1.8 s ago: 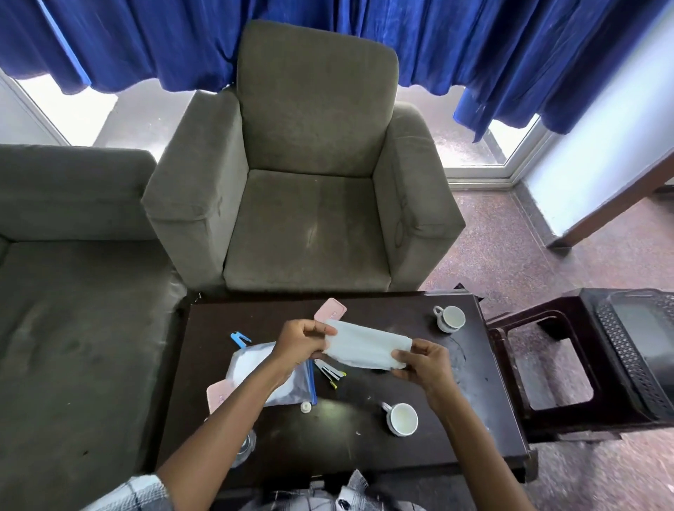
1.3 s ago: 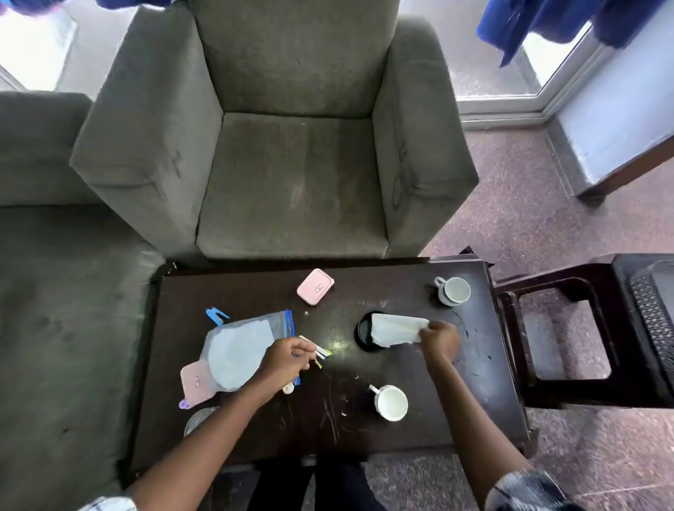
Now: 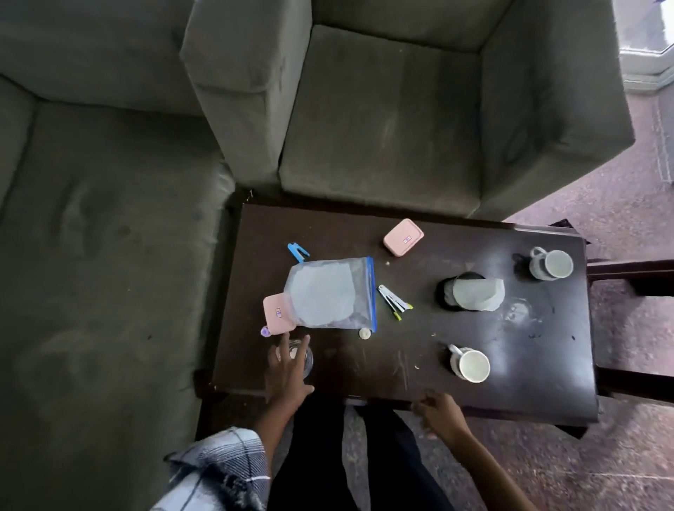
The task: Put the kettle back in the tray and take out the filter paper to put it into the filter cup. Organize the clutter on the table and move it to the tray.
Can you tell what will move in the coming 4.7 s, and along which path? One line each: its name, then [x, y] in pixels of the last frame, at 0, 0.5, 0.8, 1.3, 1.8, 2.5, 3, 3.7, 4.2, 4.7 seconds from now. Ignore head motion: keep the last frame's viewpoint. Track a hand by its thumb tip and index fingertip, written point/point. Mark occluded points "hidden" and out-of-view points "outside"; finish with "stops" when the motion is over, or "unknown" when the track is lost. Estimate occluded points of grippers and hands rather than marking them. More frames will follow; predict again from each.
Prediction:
white filter paper: [477, 294] [477, 294] [477, 294] [477, 294] [477, 294] [467, 277] [433, 244] stops
black filter cup: [459, 292] [459, 292] [459, 292] [459, 292] [459, 292] [455, 275] [423, 243] [417, 245] stops
clear drinking glass: [299, 360] [316, 338] [355, 271] [380, 238] [393, 236] [387, 238] stops
pink lidded box: [403, 237] [403, 237] [400, 235] [409, 291] [414, 308] [414, 308] [414, 308] [414, 308] [412, 309] [426, 315]
pink lidded box: [279, 313] [279, 313] [279, 313] [279, 313] [279, 313] [279, 313] [279, 313] [279, 313] [280, 319] [258, 310]
left hand: [314, 389]/[306, 337] [318, 376]/[332, 332] [358, 289]/[369, 249] [380, 255]/[391, 221] [393, 256]/[405, 223] [389, 259]/[370, 215] [386, 257]/[373, 217] [371, 247]/[354, 222] [268, 315]/[264, 305] [245, 314]/[238, 318]
right hand: [417, 413]/[418, 416] [404, 312]/[403, 307] [387, 246]/[394, 222] [395, 303]/[395, 287] [430, 316]/[430, 306] [455, 296]/[463, 285] [422, 262]/[432, 251] [422, 268]/[444, 255] [424, 315]/[424, 311] [436, 324]/[439, 318]

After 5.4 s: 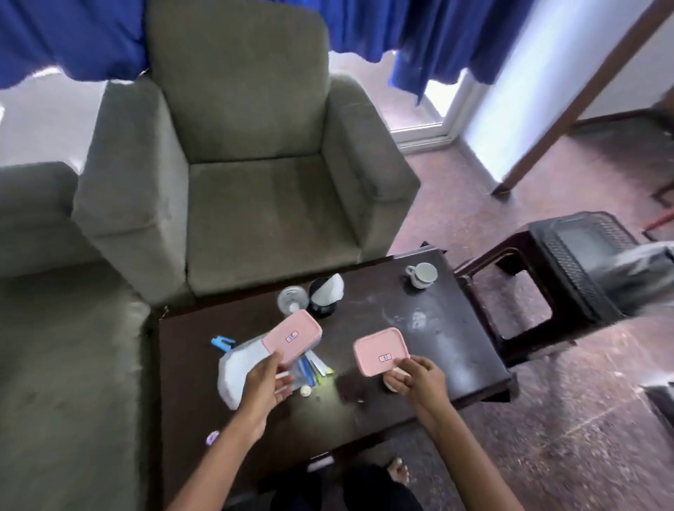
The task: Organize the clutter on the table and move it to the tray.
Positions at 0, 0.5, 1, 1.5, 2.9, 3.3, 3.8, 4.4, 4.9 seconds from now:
pink lidded box: [381, 351] [589, 389] outside outside [567, 236] stops
pink lidded box: [293, 336] [541, 346] [648, 306] [649, 228] [619, 234] [591, 253] [579, 253] stops
left hand: [281, 353]/[290, 355] [508, 357]/[506, 356] [612, 314]/[610, 314] [626, 241]/[620, 242] [621, 235]/[602, 239] [620, 246]/[606, 250] [615, 253]/[608, 256] [585, 300]/[582, 297] [523, 398]/[516, 389]
right hand: [394, 361]/[401, 358] [591, 408]/[597, 401] outside outside [620, 235]/[619, 232] [604, 255]/[605, 254] [597, 242]/[606, 241] [583, 258]/[596, 260] [525, 358]/[536, 360]

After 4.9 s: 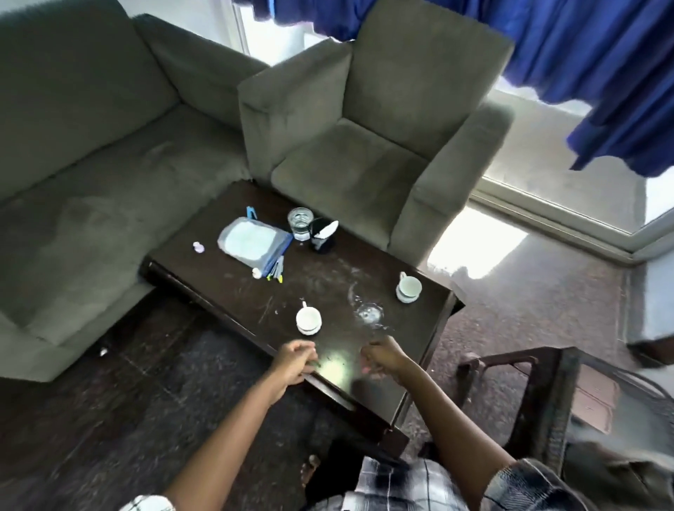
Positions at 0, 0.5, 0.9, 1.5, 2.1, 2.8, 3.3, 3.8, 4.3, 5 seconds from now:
white teacup: [309, 319] [309, 319] [308, 320] [305, 267] [330, 270] [340, 267] [378, 346] [558, 401] [649, 398] [656, 412]
white teacup: [409, 288] [409, 288] [409, 288] [409, 288] [407, 287] [402, 291] [474, 372] outside [673, 433] [633, 411]
left hand: [312, 347]/[318, 341] [278, 307]/[283, 303] [269, 295]/[276, 292] [299, 254]/[298, 253] [322, 261]/[328, 256] [333, 256]/[341, 251] [370, 335]/[382, 324] [552, 393]/[561, 383] [654, 388]/[655, 375] [664, 399]/[664, 390]
right hand: [365, 355]/[364, 357] [324, 324]/[320, 322] [316, 319]/[317, 313] [311, 268]/[310, 265] [415, 286]/[425, 286] [414, 296]/[410, 298] [487, 384]/[484, 379] outside outside [646, 422]/[645, 423]

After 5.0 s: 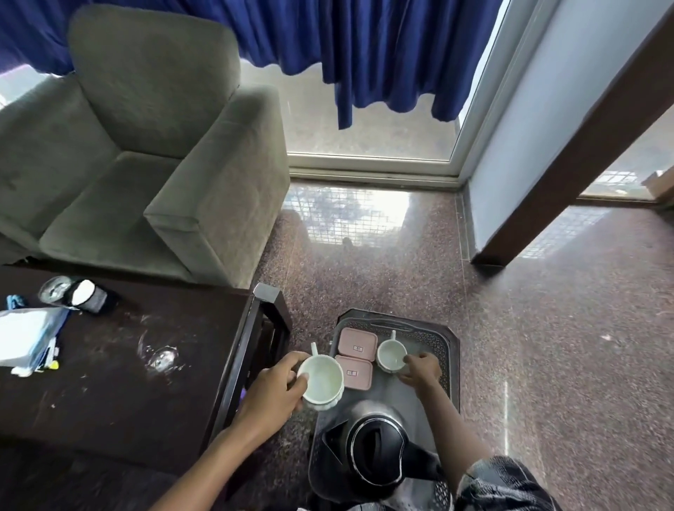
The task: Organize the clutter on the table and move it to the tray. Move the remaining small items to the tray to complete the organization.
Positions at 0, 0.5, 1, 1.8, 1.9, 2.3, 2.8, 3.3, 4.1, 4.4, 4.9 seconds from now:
white teacup: [320, 380] [356, 368] [437, 363] [423, 362] [423, 361] stops
left hand: [307, 371]/[315, 357] [346, 354]/[348, 337] [347, 353]/[358, 347] [334, 373]/[350, 370] [338, 374]/[353, 370] [328, 371]/[342, 367] [124, 455]/[134, 447] outside outside outside outside
right hand: [400, 362]/[410, 359] [370, 372]/[368, 365] [453, 372]/[446, 367] [432, 375]/[433, 366] [428, 378]/[430, 365] [403, 363]/[398, 356] [168, 431]/[153, 431] outside outside outside outside/[8, 303]

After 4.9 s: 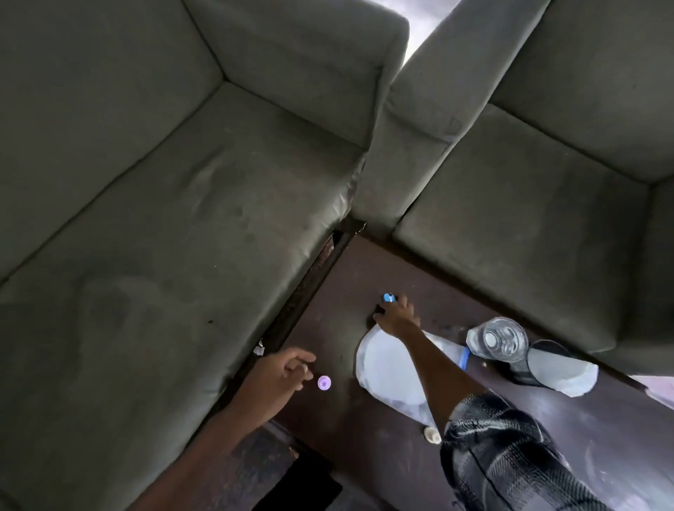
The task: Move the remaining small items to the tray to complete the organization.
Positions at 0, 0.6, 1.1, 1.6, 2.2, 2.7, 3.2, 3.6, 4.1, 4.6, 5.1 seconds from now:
blue clothes peg: [389, 299] [383, 381] [407, 438] [466, 470] outside outside hidden hidden outside outside outside
white clips with yellow tips: [463, 423] [463, 423] [464, 417] [523, 451] outside outside hidden hidden outside outside outside
left hand: [309, 365]/[317, 361] [378, 395]/[387, 369] [422, 435]/[427, 419] [483, 468]/[489, 458] outside outside unknown
right hand: [376, 314]/[382, 304] [388, 403]/[372, 390] [474, 452]/[470, 436] [524, 485]/[522, 483] outside unknown

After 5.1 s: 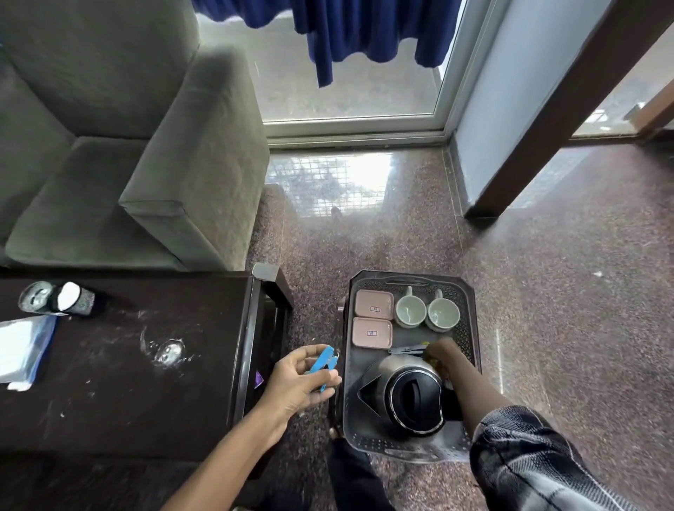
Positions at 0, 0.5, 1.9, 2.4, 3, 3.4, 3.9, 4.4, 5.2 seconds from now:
blue clothes peg: [323, 365] [334, 338] [407, 343] [403, 340] [403, 340] [403, 340] hidden hidden hidden
small cream cap: [19, 386] [19, 386] [19, 386] [19, 386] [19, 386] [19, 386] [19, 386] [19, 386] outside
left hand: [338, 373]/[330, 349] [348, 334]/[332, 324] [338, 341]/[348, 335] [330, 344]/[340, 339] [161, 396]/[165, 390] outside outside outside outside
right hand: [426, 360]/[429, 365] [343, 361]/[345, 353] [420, 337]/[412, 335] [424, 347]/[415, 342] [201, 392]/[185, 395] [2, 493]/outside outside outside outside

